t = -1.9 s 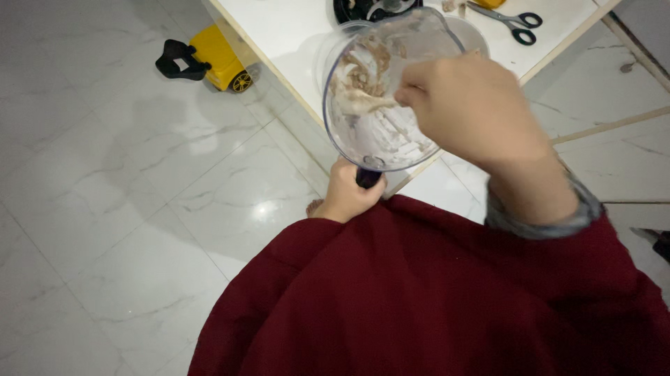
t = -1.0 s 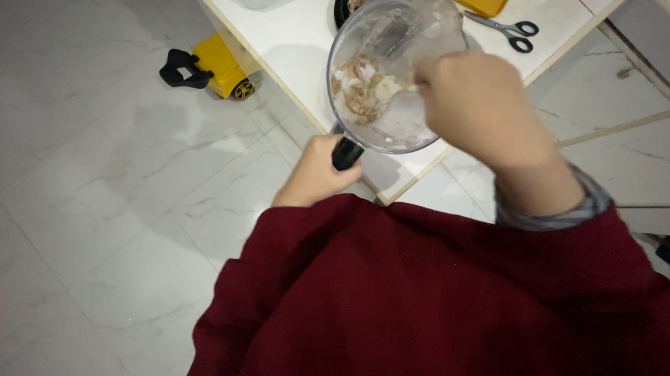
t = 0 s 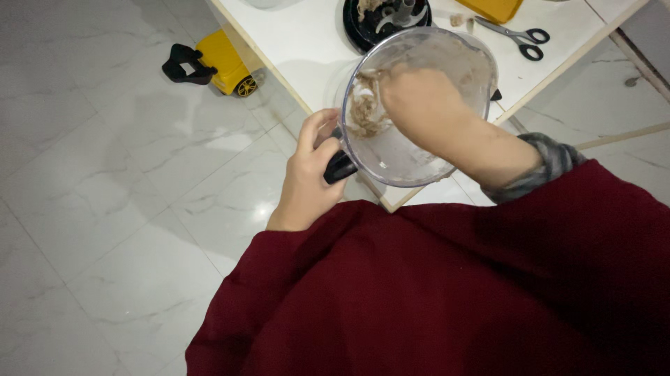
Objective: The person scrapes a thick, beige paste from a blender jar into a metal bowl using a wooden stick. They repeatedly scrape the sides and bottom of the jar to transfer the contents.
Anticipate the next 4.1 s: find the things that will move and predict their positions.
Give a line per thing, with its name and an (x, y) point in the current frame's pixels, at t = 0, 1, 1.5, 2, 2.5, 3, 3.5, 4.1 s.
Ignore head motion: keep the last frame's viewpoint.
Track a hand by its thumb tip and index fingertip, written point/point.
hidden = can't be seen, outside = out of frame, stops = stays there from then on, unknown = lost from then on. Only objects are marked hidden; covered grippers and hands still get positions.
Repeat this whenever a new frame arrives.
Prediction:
small pale spatula stick: (370, 75) (385, 94) (390, 104) (393, 84) (371, 113) (379, 109) (373, 115) (381, 93)
left hand: (347, 162)/(344, 153) (345, 166)/(342, 155) (346, 167)/(345, 152) (345, 170)/(341, 158) (346, 167)/(343, 157) (347, 176)/(344, 164) stops
right hand: (398, 99)/(393, 88) (431, 100)/(422, 90) (424, 111)/(422, 106) (426, 96)/(423, 94) (402, 113)/(390, 108) (409, 112)/(398, 105) (406, 124)/(399, 120) (412, 103)/(406, 95)

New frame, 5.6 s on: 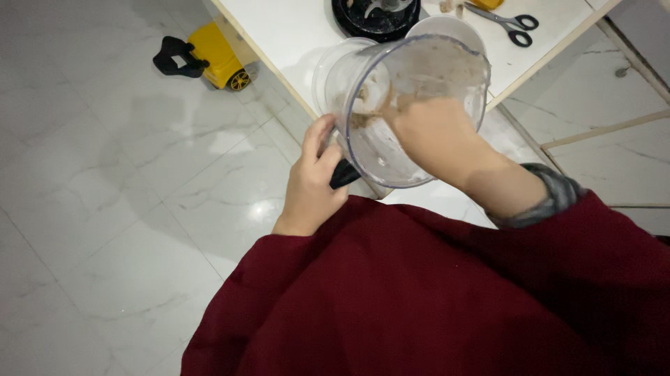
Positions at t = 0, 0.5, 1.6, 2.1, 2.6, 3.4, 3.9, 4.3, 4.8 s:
clear blender jar with black handle: (403, 107) (408, 117) (448, 79) (461, 43) (472, 65) (406, 95) (393, 98) (386, 102) (380, 102)
small pale spatula stick: (373, 117) (383, 124) (433, 112) (503, 72) (519, 112) (394, 118) (390, 127) (371, 118) (371, 112)
left hand: (343, 168)/(343, 150) (355, 184)/(347, 182) (411, 159)/(403, 180) (409, 127)/(404, 152) (417, 142)/(412, 167) (365, 160)/(357, 162) (363, 169)/(352, 150) (380, 184)/(363, 180) (379, 182)/(364, 186)
right hand: (408, 121)/(403, 108) (401, 134)/(401, 133) (450, 116)/(446, 127) (547, 106)/(522, 108) (553, 134)/(543, 129) (430, 121)/(421, 113) (424, 123)/(429, 126) (399, 147)/(394, 147) (393, 128)/(384, 114)

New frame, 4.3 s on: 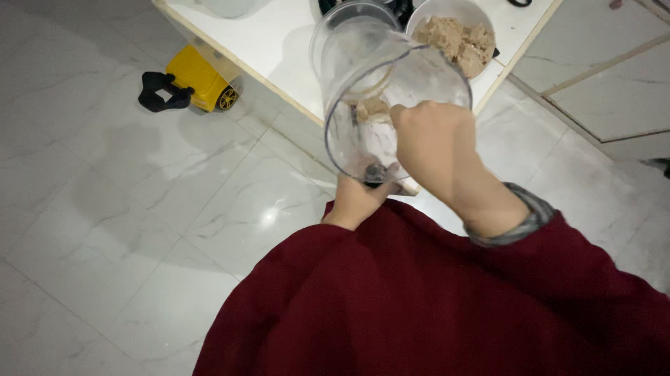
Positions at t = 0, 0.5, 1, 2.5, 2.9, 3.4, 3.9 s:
clear blender jar with black handle: (385, 94) (379, 95) (382, 97) (386, 94) (390, 67) (387, 47) (394, 52)
small pale spatula stick: (377, 113) (374, 106) hidden hidden (398, 97) (549, 46) (512, 35)
left hand: (396, 174)/(379, 174) (395, 172)/(380, 180) (393, 172)/(381, 180) (386, 187)/(379, 167) (382, 164)/(374, 151) (395, 136)/(386, 128) (405, 142)/(394, 138)
right hand: (410, 134)/(405, 135) (400, 117)/(387, 106) (384, 110)/(379, 106) (383, 111)/(375, 106) (417, 122)/(417, 122) (587, 101)/(571, 81) (546, 62)/(533, 47)

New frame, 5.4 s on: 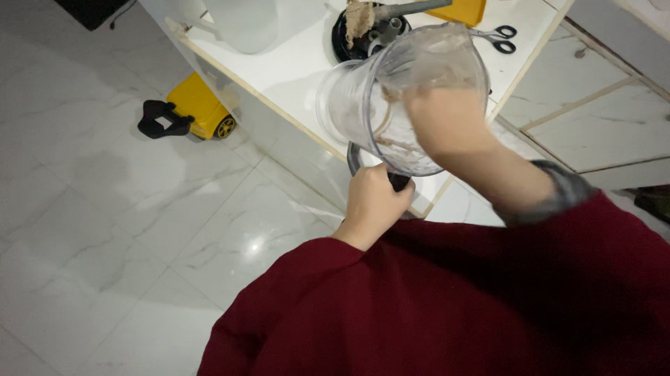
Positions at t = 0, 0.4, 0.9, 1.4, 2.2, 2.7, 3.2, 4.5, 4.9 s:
small pale spatula stick: (394, 95) (401, 81) (413, 54) (375, 80) (471, 46) (411, 52) hidden (490, 178) (545, 136)
right hand: (424, 110)/(420, 105) (400, 98)/(398, 87) (466, 98)/(461, 84) (403, 101)/(396, 91) (513, 13)/(529, 6) (458, 23)/(451, 20) unknown

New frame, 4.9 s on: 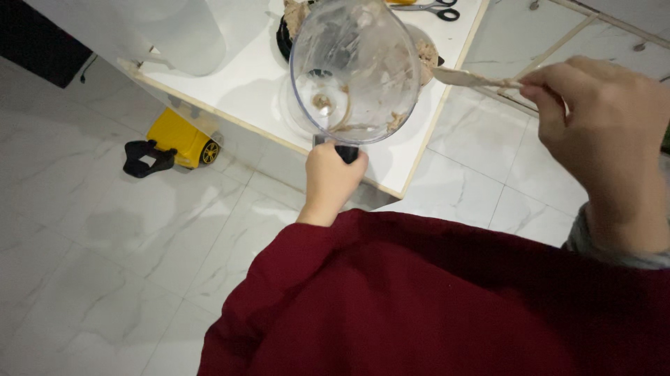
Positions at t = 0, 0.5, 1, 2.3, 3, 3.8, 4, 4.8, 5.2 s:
clear blender jar with black handle: (351, 73) (348, 74) (345, 77) (358, 90) (363, 67) (377, 71) (380, 81) (377, 85) (379, 87)
small pale spatula stick: (473, 79) (462, 66) (450, 97) (433, 122) (470, 53) (404, 44) (391, 51) (351, 71) (358, 94)
left hand: (363, 149)/(347, 151) (355, 151)/(345, 157) (356, 152)/(346, 157) (373, 167)/(356, 170) (382, 144)/(373, 146) (395, 153)/(374, 156) (397, 158)/(376, 160) (392, 162)/(381, 154) (394, 161)/(379, 159)
right hand: (532, 85)/(541, 90) (516, 60)/(516, 57) (495, 83)/(493, 85) (487, 136)/(478, 139) (509, 67)/(507, 75) (450, 37)/(444, 37) (395, 59)/(394, 53) (380, 69)/(377, 65) (382, 86)/(375, 80)

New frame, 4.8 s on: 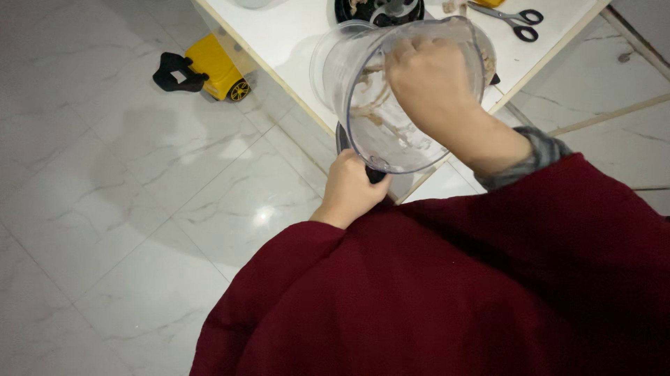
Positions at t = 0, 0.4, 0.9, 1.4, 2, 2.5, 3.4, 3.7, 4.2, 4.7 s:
small pale spatula stick: (377, 69) (377, 95) (384, 71) (368, 106) (368, 95) (382, 63) (392, 88) (385, 99) (395, 122) (362, 103)
left hand: (388, 175)/(381, 163) (390, 174)/(377, 167) (389, 174)/(377, 166) (390, 172)/(380, 163) (389, 173)/(376, 164) (389, 171)/(373, 165) (391, 180)/(371, 173) (388, 181)/(375, 170) (389, 181)/(382, 167) (382, 182)/(376, 171)
right hand: (407, 77)/(406, 72) (404, 95)/(400, 87) (415, 85)/(412, 81) (390, 98)/(385, 85) (398, 109)/(398, 103) (405, 83)/(409, 81) (420, 101)/(418, 97) (402, 104)/(401, 102) (434, 122)/(429, 120) (386, 115)/(380, 106)

